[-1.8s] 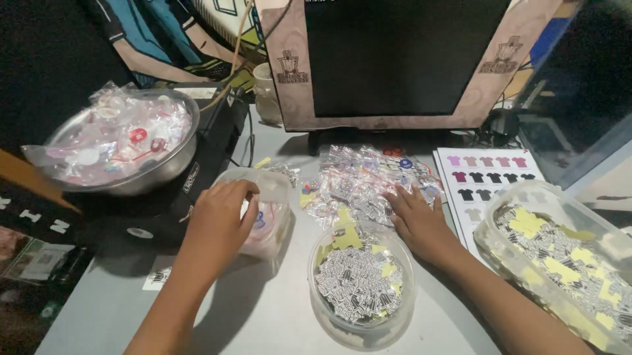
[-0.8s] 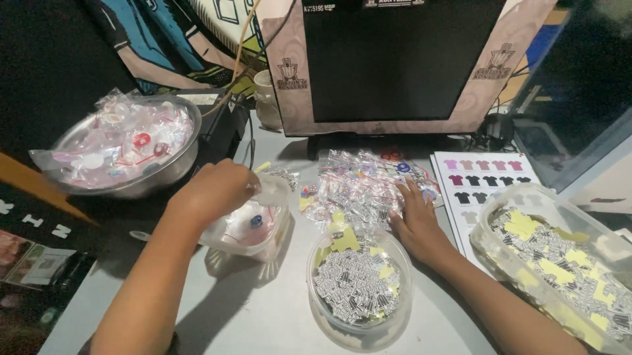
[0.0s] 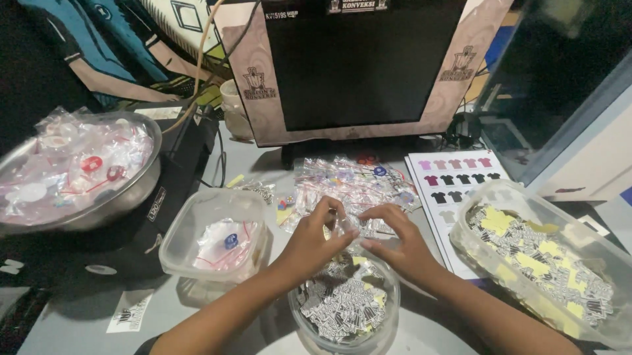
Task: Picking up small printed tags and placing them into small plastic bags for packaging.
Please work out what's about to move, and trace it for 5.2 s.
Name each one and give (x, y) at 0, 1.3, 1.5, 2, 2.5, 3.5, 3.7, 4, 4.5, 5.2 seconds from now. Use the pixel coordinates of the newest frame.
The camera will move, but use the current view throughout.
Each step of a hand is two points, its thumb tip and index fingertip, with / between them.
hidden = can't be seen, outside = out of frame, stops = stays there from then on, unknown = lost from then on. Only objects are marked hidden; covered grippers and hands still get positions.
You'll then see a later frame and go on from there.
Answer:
small clear zip bag: (343, 227) (344, 266) (342, 268) (336, 265) (336, 270) (328, 261) stops
black-and-white printed tag: hidden hidden hidden hidden hidden hidden (355, 265) (357, 255) (357, 250) (351, 248)
left hand: (356, 234)/(346, 220) (350, 289)/(348, 245) (349, 289)/(346, 253) (348, 276)/(338, 249) (347, 280)/(343, 259) (342, 272)/(335, 245) (344, 272)/(335, 245) (343, 271)/(335, 245) (338, 272)/(334, 244) (345, 272)/(334, 246)
right hand: (360, 242)/(358, 221) (355, 262)/(357, 255) (358, 261)/(363, 257) (354, 275)/(350, 262) (351, 273)/(340, 268) (350, 291)/(356, 286) (357, 268)/(358, 267) (364, 250)/(367, 250) (372, 242)/(369, 240) (359, 262)/(360, 246)

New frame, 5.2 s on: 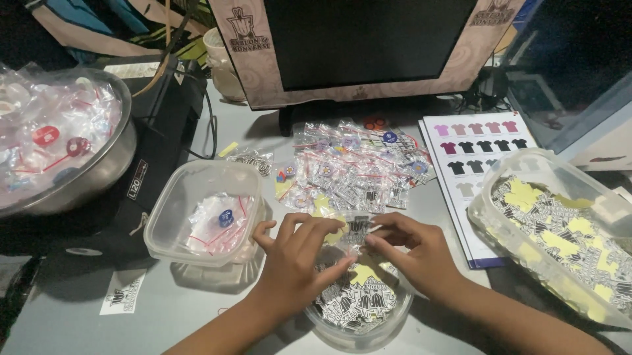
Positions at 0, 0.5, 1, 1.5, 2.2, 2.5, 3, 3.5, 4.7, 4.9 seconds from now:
small clear zip bag: (334, 248) (341, 254) (342, 254) (330, 240) (346, 260) (344, 257) (350, 261) (358, 267) (359, 270) (353, 264)
black-and-white printed tag: (358, 230) (365, 239) (367, 242) (368, 243) (370, 248) (367, 247) (370, 248) (374, 261) hidden hidden
left hand: (353, 258)/(340, 229) (359, 262)/(343, 232) (361, 265)/(345, 234) (349, 254)/(334, 217) (366, 277)/(349, 238) (362, 273)/(348, 239) (373, 275)/(353, 242) (377, 275)/(360, 248) (378, 280)/(359, 253) (372, 275)/(354, 240)
right hand: (368, 245)/(369, 227) (364, 249)/(373, 259) (368, 245)/(384, 271) (368, 247)/(385, 264) (368, 238)/(371, 249) (367, 254)/(365, 236) (366, 254)/(371, 233) (364, 268)/(375, 264) (368, 270)/(374, 268) (368, 247)/(358, 244)

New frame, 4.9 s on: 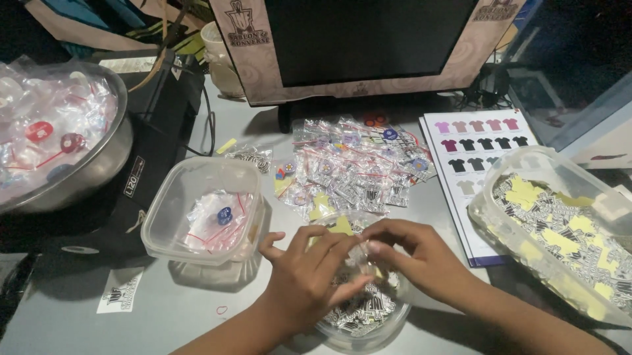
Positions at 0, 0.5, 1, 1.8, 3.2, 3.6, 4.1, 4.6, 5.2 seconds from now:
small clear zip bag: (354, 263) (337, 249) (334, 246) (345, 261) (358, 265) (352, 254) (356, 246) (360, 261) (354, 251)
left hand: (373, 274)/(355, 240) (355, 258)/(341, 224) (355, 258)/(338, 222) (368, 276)/(351, 240) (377, 272)/(356, 244) (361, 267)/(344, 220) (341, 246)/(342, 234) (357, 266)/(354, 251) (353, 259)/(346, 245)
right hand: (369, 246)/(358, 243) (362, 278)/(363, 273) (372, 238)/(363, 236) (378, 238)/(368, 220) (362, 261)/(353, 244) (365, 253)/(371, 253) (370, 251)/(373, 245) (366, 267)/(383, 259) (369, 255)/(376, 256)

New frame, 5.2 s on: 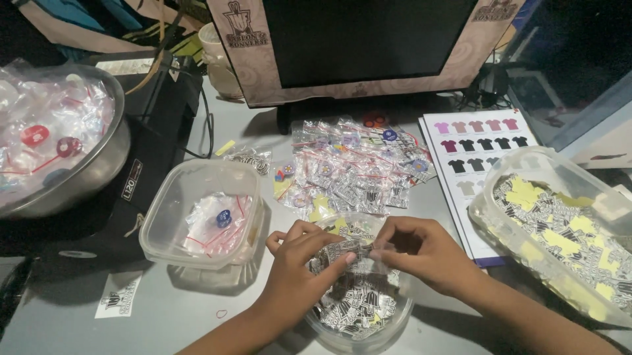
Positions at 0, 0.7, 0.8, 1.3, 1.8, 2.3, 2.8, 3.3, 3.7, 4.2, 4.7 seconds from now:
small clear zip bag: (354, 253) (359, 255) (360, 255) (353, 247) (348, 254) (335, 245) (334, 242) (335, 244) (338, 245) (344, 248) (347, 247)
black-and-white printed tag: hidden hidden hidden hidden hidden hidden (364, 252) (373, 239) (380, 247) (361, 242) (362, 239)
left hand: (353, 261)/(346, 246) (351, 259)/(346, 246) (353, 259)/(347, 246) (359, 267)/(343, 222) (365, 271)/(348, 236) (352, 259)/(341, 226) (352, 256)/(339, 222) (353, 257)/(342, 225) (354, 261)/(344, 226) stops
right hand: (369, 257)/(377, 258) (365, 260)/(378, 257) (368, 262)/(378, 256) (368, 252)/(372, 254) (374, 245)/(369, 243) (357, 280)/(365, 272) (364, 255)/(372, 259) (385, 239)/(391, 236) (373, 245)/(373, 237) (371, 248)/(366, 248) (377, 240)/(366, 238)

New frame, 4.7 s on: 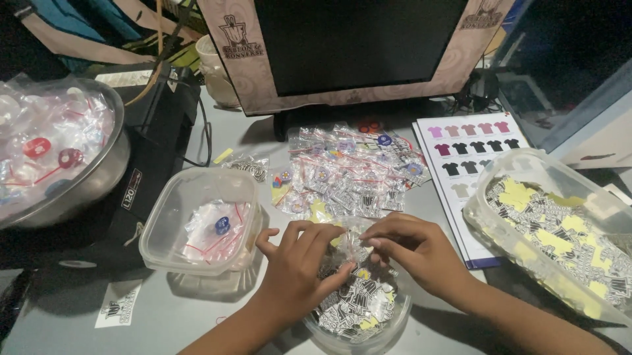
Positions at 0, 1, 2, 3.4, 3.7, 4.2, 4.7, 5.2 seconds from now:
small clear zip bag: (343, 250) (354, 264) (353, 266) (352, 265) (357, 270) (356, 260) stops
black-and-white printed tag: (357, 242) (369, 256) (366, 258) hidden hidden hidden hidden hidden
left hand: (351, 263)/(342, 233) (360, 277)/(359, 249) (365, 274)/(347, 246) (332, 273)/(341, 275) (341, 274)/(346, 271) (351, 263)/(349, 258) (350, 263)/(348, 261) (346, 257)/(344, 249)
right hand: (372, 242)/(361, 241) (364, 260)/(365, 257) (360, 260)/(361, 259) (377, 287)/(374, 277) (372, 281)/(372, 268) (367, 258)/(363, 251) (360, 261)/(369, 261) (366, 251)/(362, 256)

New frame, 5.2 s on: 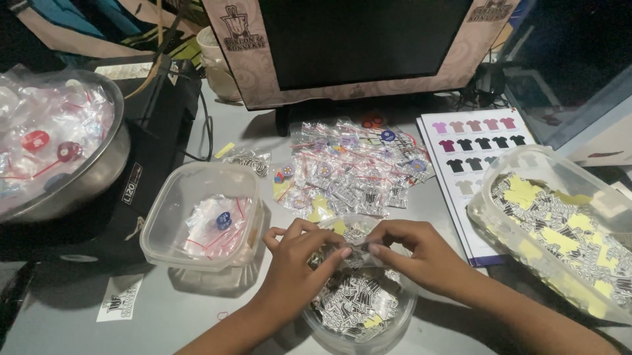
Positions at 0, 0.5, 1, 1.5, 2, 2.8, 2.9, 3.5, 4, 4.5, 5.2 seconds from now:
small clear zip bag: (358, 255) (354, 243) (354, 244) (354, 242) (358, 247) (356, 240) (357, 236) (401, 176) hidden hidden hidden
left hand: (348, 254)/(346, 246) (340, 245)/(341, 225) (343, 249)/(345, 227) (341, 245)/(346, 227) (344, 251)/(348, 232) (344, 246)/(338, 232) (343, 243)/(339, 232) (330, 247)/(326, 220) (310, 279)/(299, 261) (210, 195)/(216, 183) (197, 190)/(200, 195)
right hand: (368, 248)/(364, 253) (373, 242)/(372, 237) (370, 247)/(375, 247) (373, 241)/(372, 239) (370, 246)/(371, 244) (378, 234)/(372, 230) (381, 226)/(374, 224) (397, 186)/(414, 148) (377, 206)/(365, 176) (391, 194)/(402, 154) (385, 202)/(394, 162)

